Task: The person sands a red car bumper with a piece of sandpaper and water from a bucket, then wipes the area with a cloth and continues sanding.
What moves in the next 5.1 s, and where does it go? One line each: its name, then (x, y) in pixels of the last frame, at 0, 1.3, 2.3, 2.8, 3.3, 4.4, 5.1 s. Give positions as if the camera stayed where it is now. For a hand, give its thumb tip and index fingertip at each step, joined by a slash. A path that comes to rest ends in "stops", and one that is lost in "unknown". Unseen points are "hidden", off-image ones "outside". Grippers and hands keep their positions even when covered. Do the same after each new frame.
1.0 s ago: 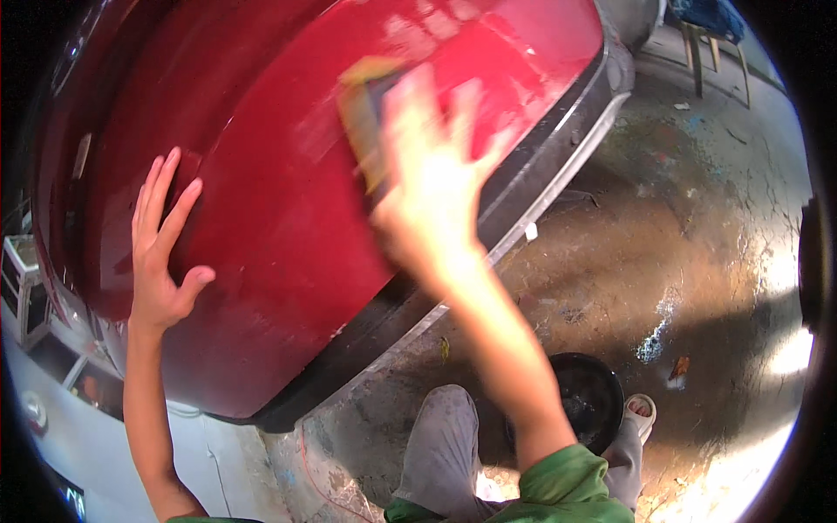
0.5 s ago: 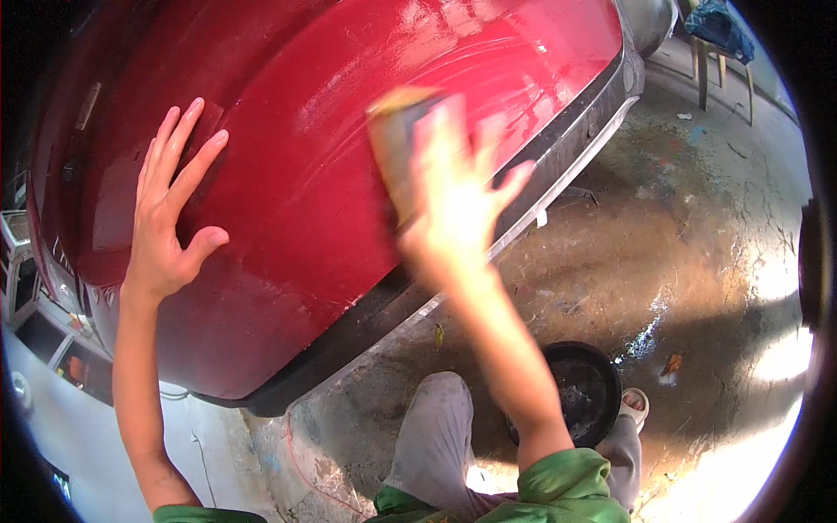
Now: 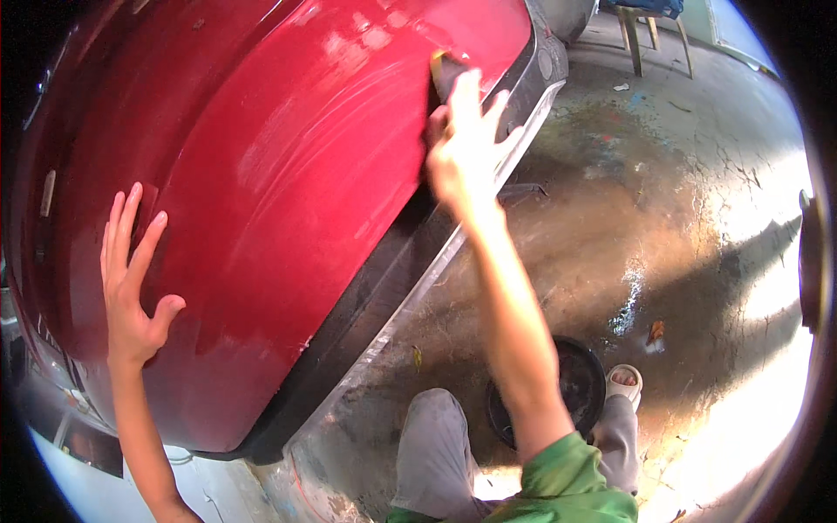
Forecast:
yellow sanding block with dark sandpaper: (449, 92) (358, 94) (444, 89) (412, 81) (434, 92) (390, 148) (297, 168)
right hand: (414, 135)/(443, 92) (373, 138)/(385, 76) (422, 136)/(433, 89) (383, 135)/(389, 80) (395, 143)/(420, 91) (406, 165)/(430, 110) (328, 204)/(325, 130)

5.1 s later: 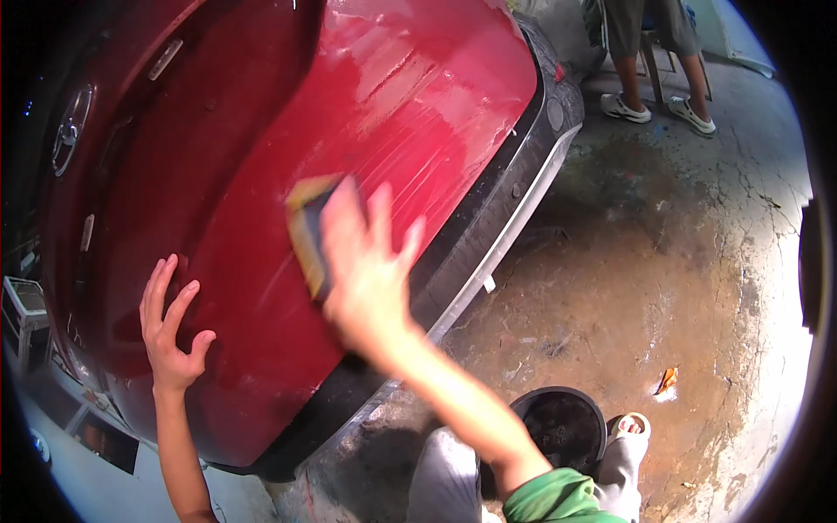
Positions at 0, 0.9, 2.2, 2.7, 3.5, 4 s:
yellow sanding block with dark sandpaper: (318, 233) (487, 130) (388, 233) (312, 255) (371, 216) (547, 293)
left hand: (211, 325)/(194, 280) (416, 272)/(440, 230) (229, 184)/(232, 145) (232, 188)/(232, 156) (221, 190)/(223, 162) (416, 270)/(439, 221)
right hand: (347, 265)/(342, 199) (478, 153)/(493, 122) (397, 275)/(388, 221) (347, 279)/(331, 220) (389, 241)/(391, 205) (561, 312)/(549, 288)

